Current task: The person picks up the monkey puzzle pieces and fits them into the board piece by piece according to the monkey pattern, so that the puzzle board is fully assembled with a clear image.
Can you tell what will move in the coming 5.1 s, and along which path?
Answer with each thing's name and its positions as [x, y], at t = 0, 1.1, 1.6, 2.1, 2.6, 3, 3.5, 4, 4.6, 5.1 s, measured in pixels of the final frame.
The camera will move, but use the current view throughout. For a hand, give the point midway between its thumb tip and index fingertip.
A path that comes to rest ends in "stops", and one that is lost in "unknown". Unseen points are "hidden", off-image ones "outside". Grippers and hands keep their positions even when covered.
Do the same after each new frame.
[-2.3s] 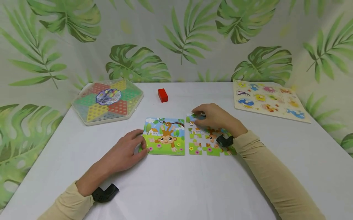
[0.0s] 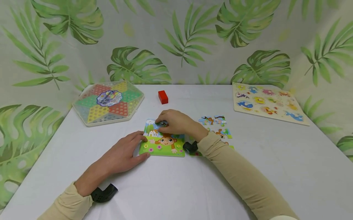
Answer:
right hand: [160, 127] [157, 127] [168, 120] [179, 114] [188, 112] [195, 112] [202, 112] [205, 112] [209, 113] [209, 116]

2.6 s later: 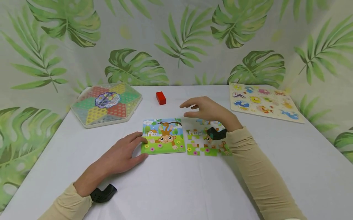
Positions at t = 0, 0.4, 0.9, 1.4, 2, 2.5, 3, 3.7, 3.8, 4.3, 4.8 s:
right hand: [185, 112] [192, 112] [199, 112] [202, 112] [206, 112] [206, 115] [207, 119] stops

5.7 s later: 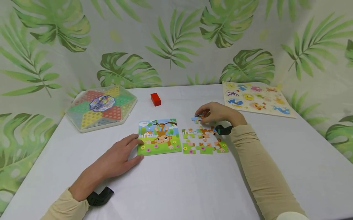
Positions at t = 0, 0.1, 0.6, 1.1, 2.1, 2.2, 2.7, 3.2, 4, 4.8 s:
jigsaw piece with branch and monkey tail: [198, 119] [198, 118] [194, 116] [190, 111] [186, 111] [185, 111] [182, 112] [177, 114] [171, 119] [164, 122]
right hand: [200, 119] [200, 119] [196, 116] [193, 112] [188, 112] [187, 112] [183, 112] [179, 115] [173, 120] [167, 122]

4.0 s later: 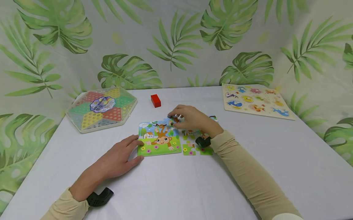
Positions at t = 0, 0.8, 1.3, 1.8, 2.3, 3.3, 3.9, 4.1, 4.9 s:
jigsaw piece with branch and monkey tail: [172, 120] [164, 123] [160, 126] stops
right hand: [173, 121] [167, 123] [163, 126] [161, 129] [161, 129] [160, 129] [160, 129] [161, 130] [167, 126]

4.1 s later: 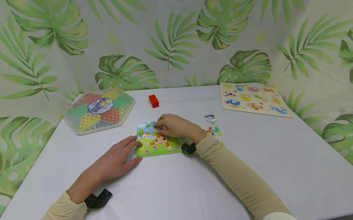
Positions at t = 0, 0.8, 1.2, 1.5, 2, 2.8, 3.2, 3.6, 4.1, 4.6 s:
right hand: [159, 130] [165, 126] [168, 124] [170, 122] [177, 119] [190, 112] [196, 111] [201, 110] [207, 112] [210, 114]

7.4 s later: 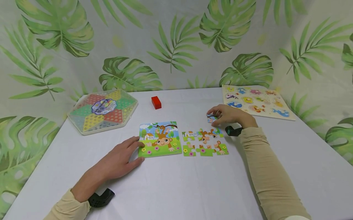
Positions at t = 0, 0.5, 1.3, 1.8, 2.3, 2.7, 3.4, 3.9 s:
jigsaw piece with dark branch and cloud: [212, 119] [212, 119] [210, 117] [208, 114] [205, 113] [201, 114] [196, 114] [191, 116]
right hand: [211, 119] [211, 119] [210, 117] [208, 115] [204, 114] [201, 115] [196, 115] [192, 116]

